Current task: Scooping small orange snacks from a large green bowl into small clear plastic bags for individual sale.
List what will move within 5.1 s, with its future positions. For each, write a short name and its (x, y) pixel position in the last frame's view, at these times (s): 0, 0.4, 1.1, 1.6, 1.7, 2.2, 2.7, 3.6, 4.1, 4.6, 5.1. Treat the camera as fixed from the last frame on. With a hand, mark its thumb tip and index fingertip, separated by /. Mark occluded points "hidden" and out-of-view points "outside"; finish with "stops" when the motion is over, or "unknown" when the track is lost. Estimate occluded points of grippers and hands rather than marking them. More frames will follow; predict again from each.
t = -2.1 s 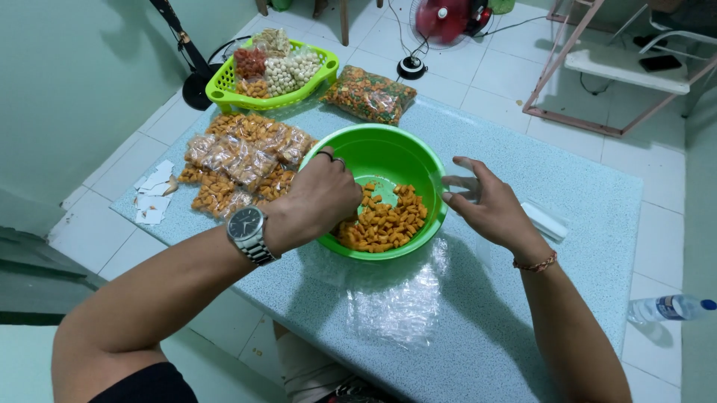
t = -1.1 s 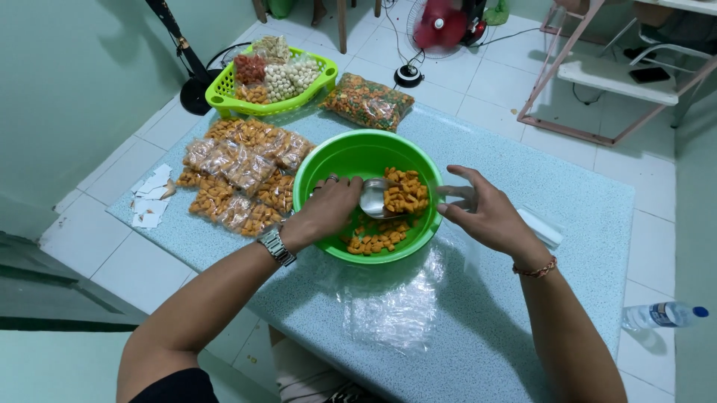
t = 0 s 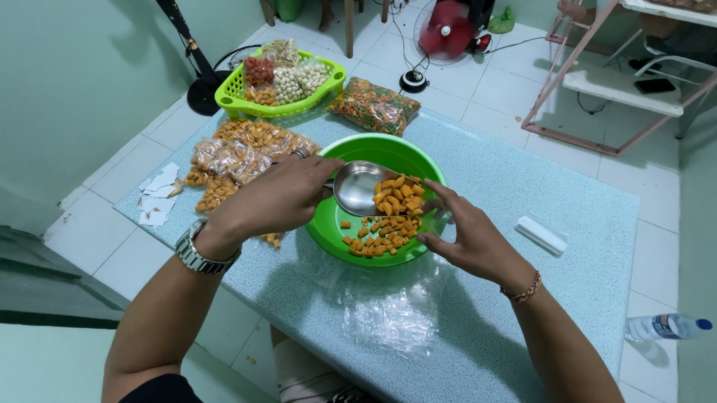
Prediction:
metal scoop: (369, 188) (384, 206) (387, 208) (388, 211) (389, 212) (388, 215) (387, 217) (380, 222) (377, 225) (382, 218) (382, 207)
small clear plastic snack bag: (432, 218) (430, 226) (421, 231) (421, 234) (423, 237) (422, 240) (421, 242) (415, 245) (411, 246) (421, 240) (422, 227)
left hand: (322, 195)/(344, 168) (330, 201)/(360, 183) (335, 195)/(363, 190) (335, 201)/(364, 194) (336, 202)/(365, 193) (339, 204)/(365, 195) (345, 210)/(362, 197) (340, 217)/(357, 201) (335, 222)/(353, 208) (341, 222)/(360, 206) (335, 198)/(373, 181)
right hand: (421, 241)/(427, 182) (421, 247)/(420, 186) (410, 247)/(400, 209) (411, 249)/(402, 221) (411, 249)/(405, 230) (411, 252)/(403, 236) (411, 254)/(404, 239) (405, 254)/(398, 239) (402, 256)/(396, 242) (407, 250)/(400, 229) (408, 248)/(409, 190)

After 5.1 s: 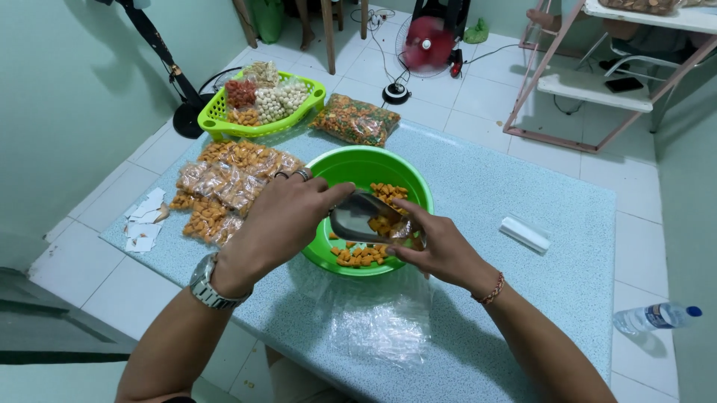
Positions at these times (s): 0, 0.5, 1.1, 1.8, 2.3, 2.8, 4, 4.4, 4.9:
metal scoop: (363, 218) (380, 208) (339, 228) (362, 223) (360, 228) stops
small clear plastic snack bag: (406, 235) (418, 252) (426, 251) (422, 253) (409, 248) (402, 202) (368, 198) (370, 191) (367, 184)
left hand: (318, 213)/(354, 194) (331, 199)/(377, 184) (291, 229)/(313, 218) (350, 214)/(358, 195) (380, 232)/(373, 201) (389, 190)/(400, 187) (359, 194)/(363, 182) (369, 207)/(359, 177) (364, 199)/(362, 185)
right hand: (394, 257)/(391, 200) (397, 240)/(392, 205) (418, 218)/(417, 205) (397, 215)/(400, 207) (378, 200)/(378, 182) (384, 227)/(411, 138) (367, 195)/(368, 200) (365, 212)/(368, 188) (366, 209)/(363, 190)

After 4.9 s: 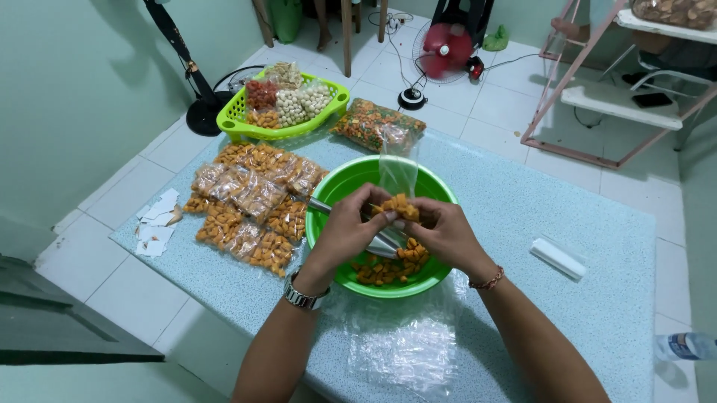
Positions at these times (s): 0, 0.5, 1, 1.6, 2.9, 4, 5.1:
small clear plastic snack bag: (399, 199) (399, 202) (397, 193) (397, 194) (386, 212) (403, 205) (406, 203)
left hand: (395, 215)/(393, 199) (395, 214)/(392, 196) (390, 213)/(372, 170) (398, 209)/(390, 201) (398, 213)/(387, 182) (405, 223)/(381, 161) (409, 225)/(416, 203)
right hand: (397, 226)/(394, 205) (398, 220)/(406, 180) (397, 217)/(399, 182) (401, 223)/(407, 178) (396, 234)/(401, 179) (405, 232)/(403, 189) unknown

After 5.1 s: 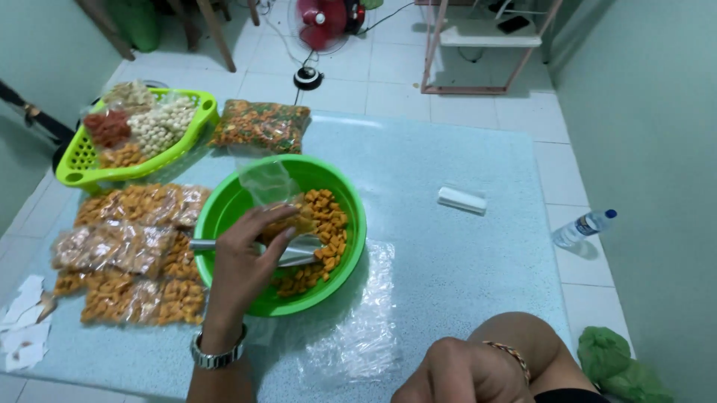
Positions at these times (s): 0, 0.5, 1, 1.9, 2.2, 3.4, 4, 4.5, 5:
small clear plastic snack bag: (283, 212) (278, 215) (273, 215) (267, 218) (269, 215) (271, 221) stops
left hand: (294, 232)/(294, 208) (289, 239)/(288, 216) (289, 236)/(286, 214) (260, 234)/(196, 182) (262, 233)/(193, 186) (265, 226)/(262, 215) (261, 225)/(259, 220) (265, 225)/(258, 224) (266, 228)/(261, 225)

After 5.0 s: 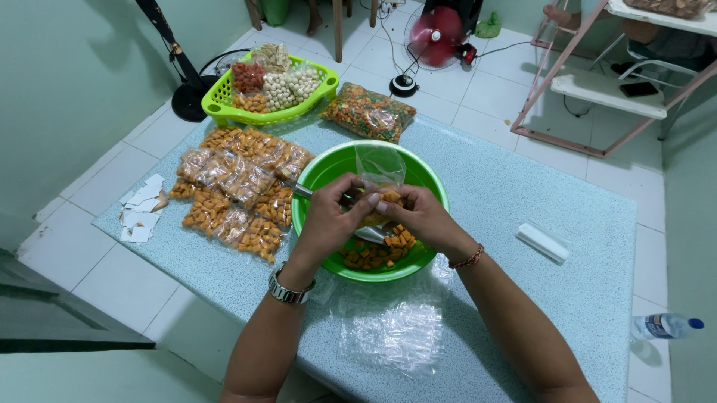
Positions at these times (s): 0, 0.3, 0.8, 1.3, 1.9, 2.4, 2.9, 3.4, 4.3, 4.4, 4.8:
small clear plastic snack bag: (381, 193) (382, 193) (382, 197) (383, 204) (387, 208) (387, 216) (377, 206) (385, 203) (387, 206) stops
left hand: (380, 196)/(374, 192) (381, 197)/(373, 193) (383, 198)/(373, 195) (382, 204)/(369, 204) (383, 210)/(365, 216) (380, 211)/(377, 214) (384, 196)/(379, 192) (373, 193)/(371, 192) (373, 201)/(374, 199) (373, 201)/(375, 198) (381, 209)/(377, 203)
right hand: (376, 207)/(370, 196) (375, 209)/(369, 199) (375, 211)/(366, 197) (373, 212)/(364, 204) (372, 220)/(362, 207) (378, 224)/(365, 215) (370, 216)/(371, 212) (373, 217)/(372, 206) (376, 215)/(370, 209) (377, 217)/(370, 209) (377, 224)/(374, 220)

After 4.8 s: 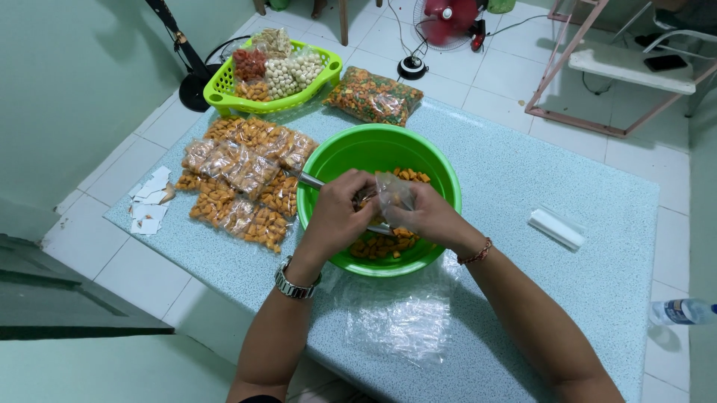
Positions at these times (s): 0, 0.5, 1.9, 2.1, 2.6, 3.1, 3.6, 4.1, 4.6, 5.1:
small clear plastic snack bag: (389, 199) (389, 208) (384, 236) (383, 233) (380, 187) (385, 179) (384, 177) (381, 178) (390, 195) (407, 210)
left hand: (385, 198)/(381, 193) (386, 203)/(381, 200) (382, 219)/(390, 215) (386, 212)/(393, 210) (390, 201)/(369, 162) (388, 204)/(378, 173) (388, 205)/(379, 182) (389, 202)/(379, 185) (393, 215)/(382, 191) (405, 243)/(406, 226)
right hand: (382, 214)/(379, 209) (379, 220)/(379, 218) (381, 248)/(365, 236) (381, 240)/(369, 232) (388, 210)/(386, 196) (389, 204)/(387, 186) (390, 197)/(386, 185) (389, 193)/(384, 182) (398, 181)/(387, 180) (438, 156)/(429, 151)

